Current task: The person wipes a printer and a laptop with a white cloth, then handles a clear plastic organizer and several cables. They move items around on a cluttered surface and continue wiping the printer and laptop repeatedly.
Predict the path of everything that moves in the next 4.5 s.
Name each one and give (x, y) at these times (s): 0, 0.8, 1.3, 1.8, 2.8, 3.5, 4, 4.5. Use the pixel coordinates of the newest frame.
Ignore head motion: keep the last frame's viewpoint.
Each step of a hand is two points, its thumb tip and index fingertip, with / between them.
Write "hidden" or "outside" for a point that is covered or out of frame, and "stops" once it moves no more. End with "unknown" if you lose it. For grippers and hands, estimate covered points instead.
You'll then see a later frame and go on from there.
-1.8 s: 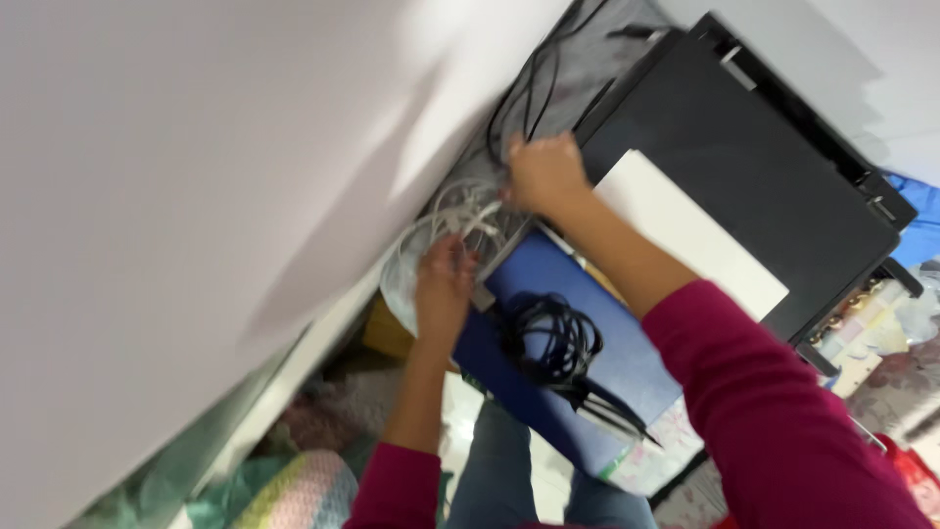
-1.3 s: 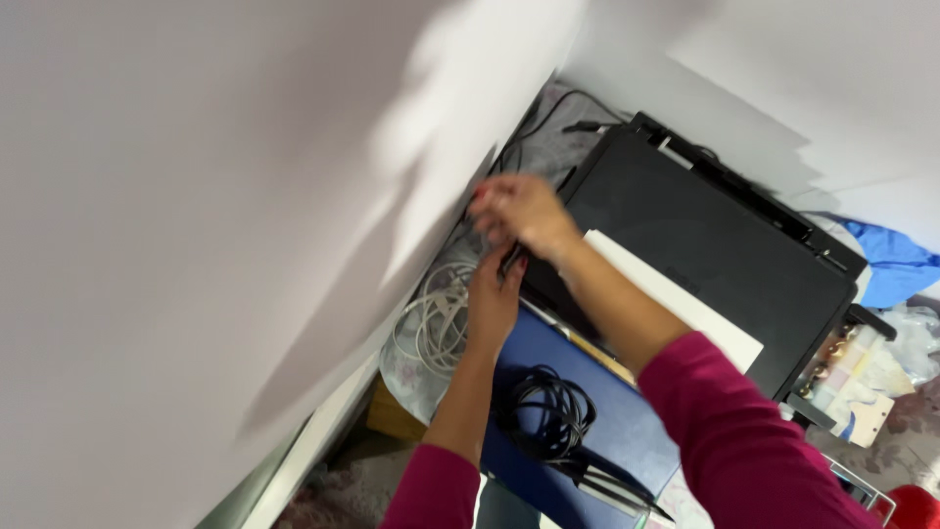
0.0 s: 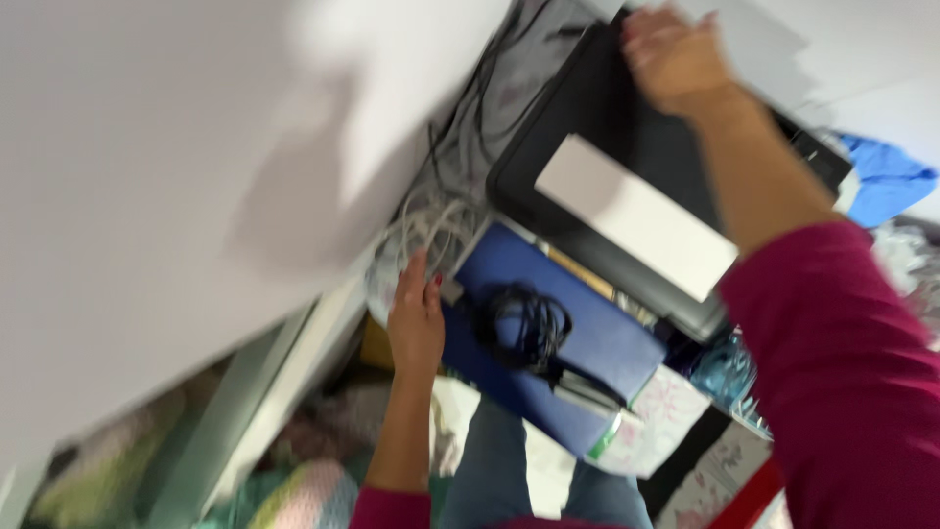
long black printer cable: (473, 110) (473, 110) (473, 110) (473, 110) (706, 115) hidden hidden hidden
left hand: (432, 282)/(420, 252) (725, 446)/(713, 404) (765, 362)/(751, 314) (737, 238)/(712, 184) (724, 225)/(689, 181) (745, 218)/(718, 166) (696, 480)/(628, 456) outside
right hand: (628, 47)/(633, 20) outside outside/(939, 321) (925, 155)/(906, 139) (732, 96)/(722, 94) (923, 195)/(910, 166) outside outside

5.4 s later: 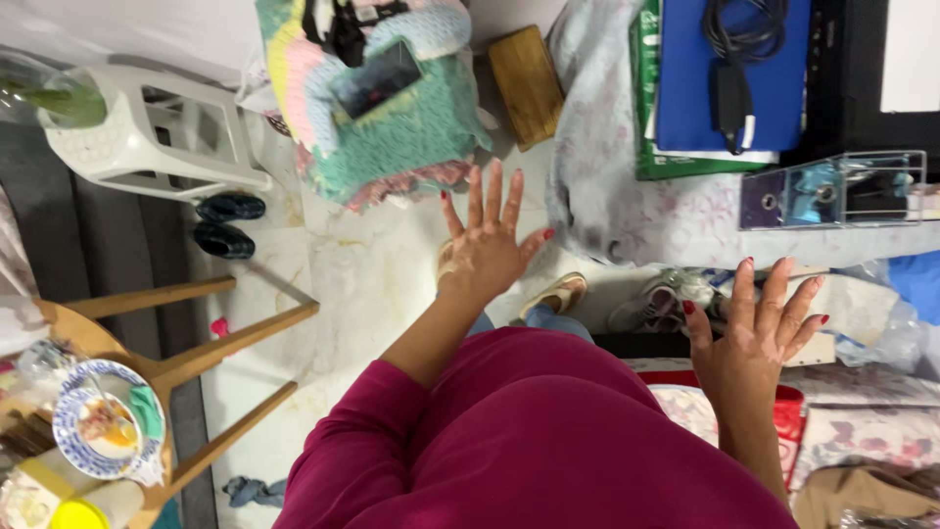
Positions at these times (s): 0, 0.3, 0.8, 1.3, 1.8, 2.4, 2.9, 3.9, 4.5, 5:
black strap mount with phone clamp: (345, 23) (345, 23) (345, 23) (345, 23) outside outside (559, 145) (850, 344) outside outside
left hand: (545, 235)/(514, 174) (467, 198)/(438, 134) (398, 140)/(371, 67) outside outside outside (491, 146)/(567, 90) (837, 320)/outside (903, 286)/outside (908, 282)/outside
right hand: (687, 311)/(739, 265) (578, 257)/(630, 209) (471, 204)/(504, 149) (438, 103)/(455, 46) outside outside (552, 135)/(596, 111) (781, 370)/(787, 343) (899, 402)/(897, 347) outside

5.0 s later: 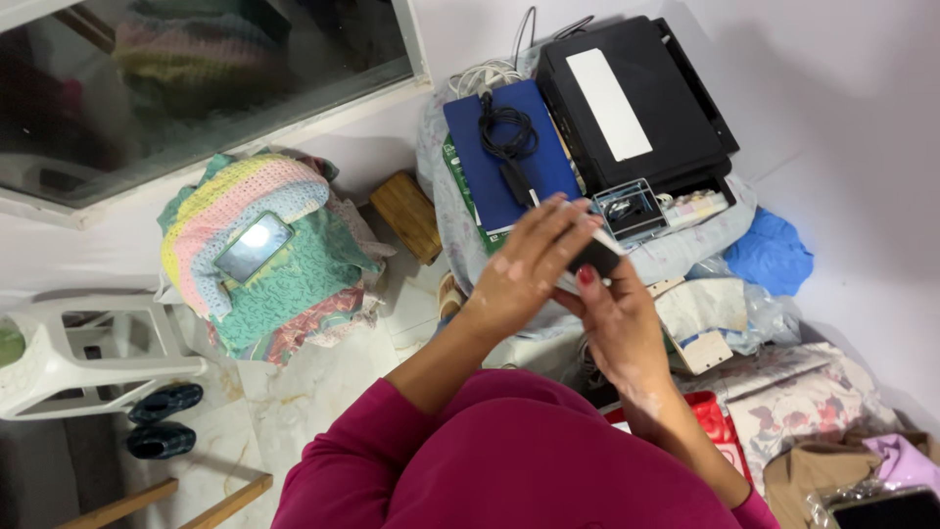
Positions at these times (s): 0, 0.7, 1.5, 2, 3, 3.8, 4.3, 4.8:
coiled black laptop charger: (507, 135) (507, 135) (507, 135) (507, 135) (530, 132) outside (517, 13) (514, 36)
black strap mount with phone clamp: (590, 256) (541, 57) (518, 40) (531, 46) (510, 64) stops
left hand: (567, 260)/(591, 216) (480, 129)/(459, 76) (440, 89)/(422, 50) (457, 53)/(439, 6) (463, 120)/(451, 81) (468, 38)/outside (409, 75)/(388, 44) (421, 68)/(404, 40)
right hand: (592, 277)/(583, 240) (551, 26)/(550, 17) (507, 28)/(519, 11) (498, 45)/(518, 26) (524, 125)/(521, 115) outside outside (529, 33)/(522, 37)

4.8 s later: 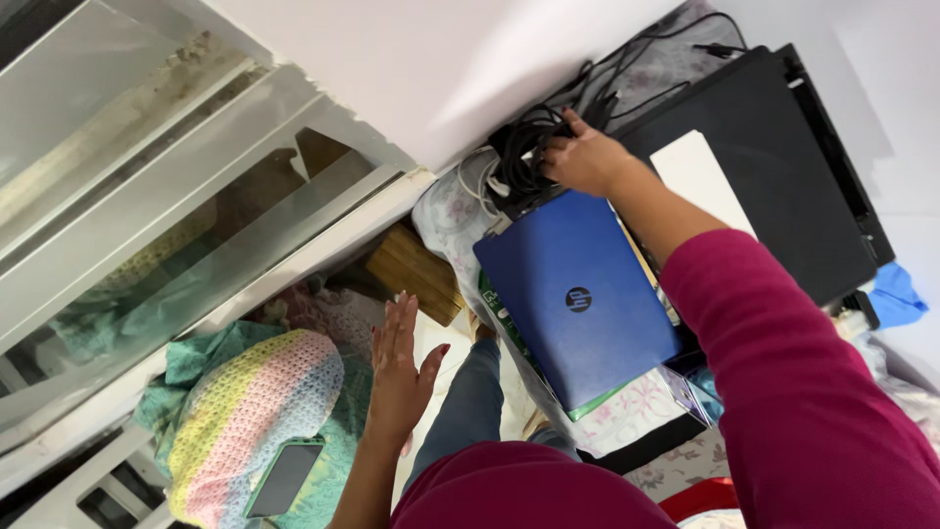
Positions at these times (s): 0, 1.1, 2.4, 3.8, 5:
blue HP laptop: (579, 298) (579, 298) (579, 298) (579, 298) (627, 222)
coiled black laptop charger: (535, 144) (582, 78) stops
left hand: (447, 345)/(413, 298) (650, 489)/(600, 426) outside (597, 471)/(552, 418) (589, 152)/(565, 133)
right hand: (565, 173)/(553, 170) outside outside outside/(732, 483) (675, 301)/(660, 297)

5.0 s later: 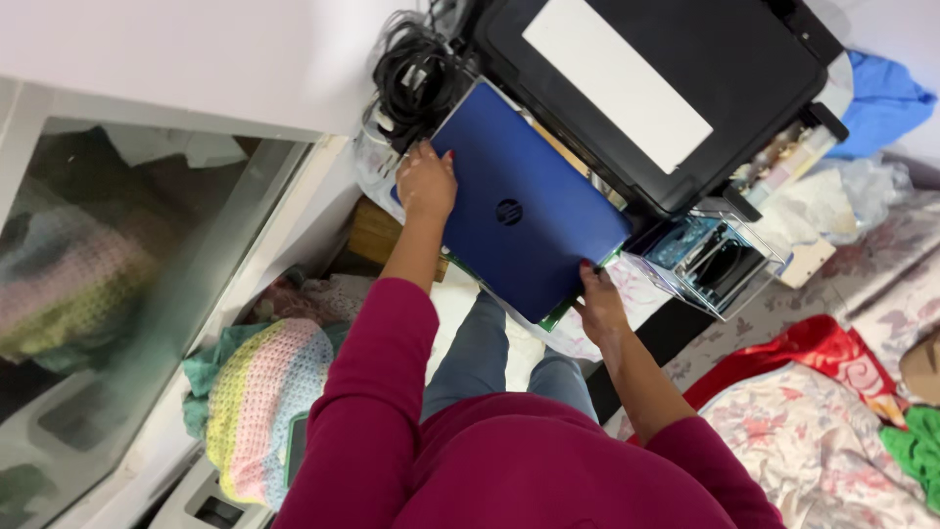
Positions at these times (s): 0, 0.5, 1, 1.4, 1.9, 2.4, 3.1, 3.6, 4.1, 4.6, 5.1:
blue HP laptop: (510, 209) (520, 209) (513, 211) (505, 221) (505, 225) (490, 237) stops
left hand: (451, 154)/(424, 143) (454, 164)/(421, 152) (425, 230)/(406, 229) (459, 253)/(461, 242) (457, 251)/(468, 242) (459, 288)/(433, 276) outside outside outside outside outside
right hand: (587, 262)/(580, 258) (581, 252)/(589, 271) (554, 221)/(563, 199) (516, 180)/(547, 141) (513, 183)/(544, 144) (536, 284)/(570, 230) outside outside outside outside outside

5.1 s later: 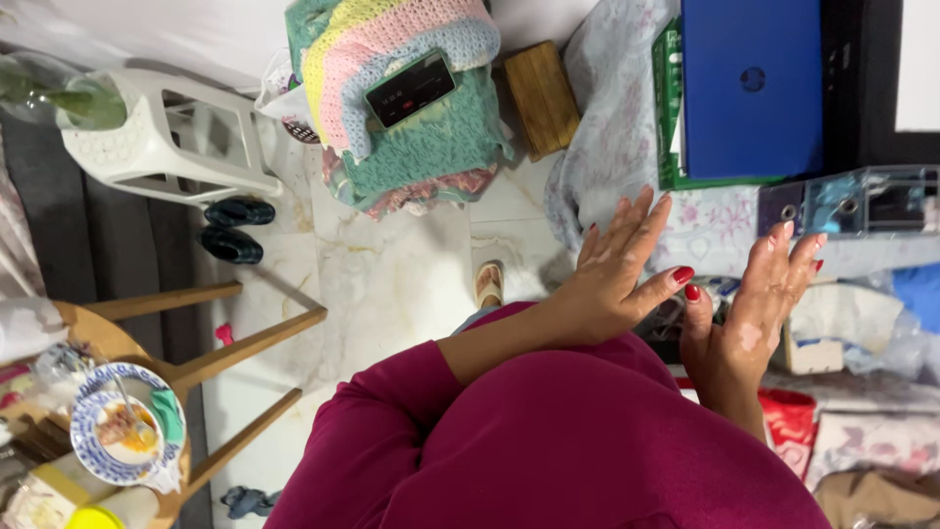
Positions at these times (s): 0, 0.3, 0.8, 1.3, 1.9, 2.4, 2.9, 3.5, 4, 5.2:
left hand: (680, 282)/(665, 205) (713, 274)/(692, 195) (713, 209)/(693, 120) (799, 192)/(807, 88) (862, 194)/(875, 75) (813, 172)/(845, 64) (796, 174)/(816, 67) (792, 184)/(811, 86) (796, 195)/(813, 92) (757, 202)/(794, 113)
right hand: (691, 287)/(769, 241) (734, 274)/(821, 221) (932, 252)/outside outside outside (844, 403)/outside (815, 379)/(892, 390) (801, 375)/(865, 370) (791, 368)/(837, 357) (753, 340)/(772, 319)

